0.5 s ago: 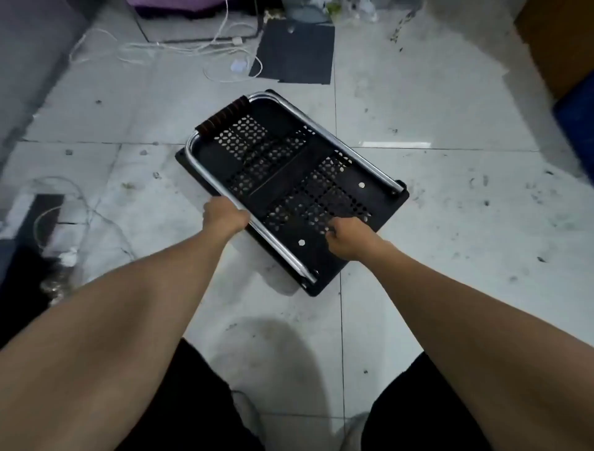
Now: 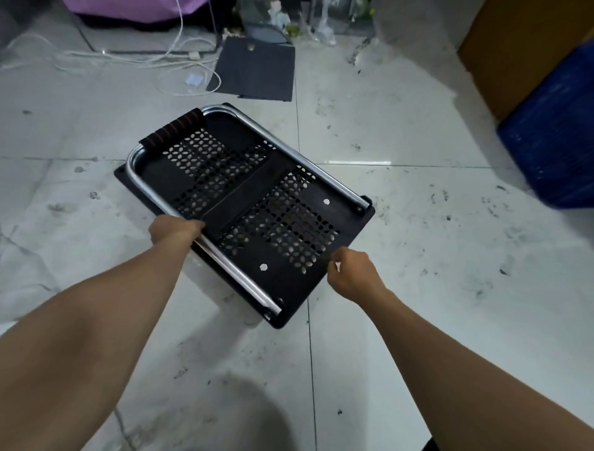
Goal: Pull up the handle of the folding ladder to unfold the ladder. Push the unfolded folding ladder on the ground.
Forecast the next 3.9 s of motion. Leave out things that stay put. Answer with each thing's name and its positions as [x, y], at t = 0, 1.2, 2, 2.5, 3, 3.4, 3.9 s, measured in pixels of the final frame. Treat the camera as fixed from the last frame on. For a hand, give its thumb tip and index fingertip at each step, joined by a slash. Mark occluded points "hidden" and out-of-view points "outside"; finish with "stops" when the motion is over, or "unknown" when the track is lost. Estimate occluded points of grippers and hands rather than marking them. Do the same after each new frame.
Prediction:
black folding platform cart with metal handle: [245, 206] [308, 182] [267, 128] hidden [203, 0] outside outside
left hand: [207, 223]/[184, 230] [305, 188]/[268, 204] outside unknown
right hand: [334, 262]/[334, 265] outside outside unknown

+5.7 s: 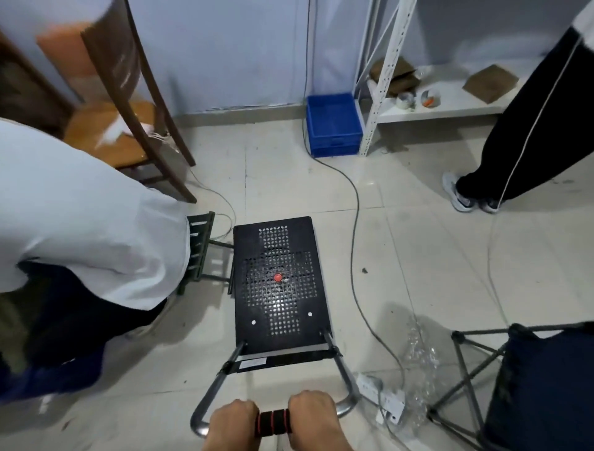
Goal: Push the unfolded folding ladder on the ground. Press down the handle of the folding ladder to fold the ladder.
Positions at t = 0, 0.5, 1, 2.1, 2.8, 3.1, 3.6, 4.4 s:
black folding platform cart with metal handle: [278, 296] [292, 227] [266, 161] [262, 85] [256, 67] [253, 58] [245, 41] [245, 95]
left hand: [257, 430]/[252, 425] [285, 305]/[281, 303] [271, 218]/[272, 225] [288, 128]/[281, 130] [285, 91]/[281, 96] [289, 72]/[284, 78] [280, 50]/[278, 53] [199, 94]/[191, 91]

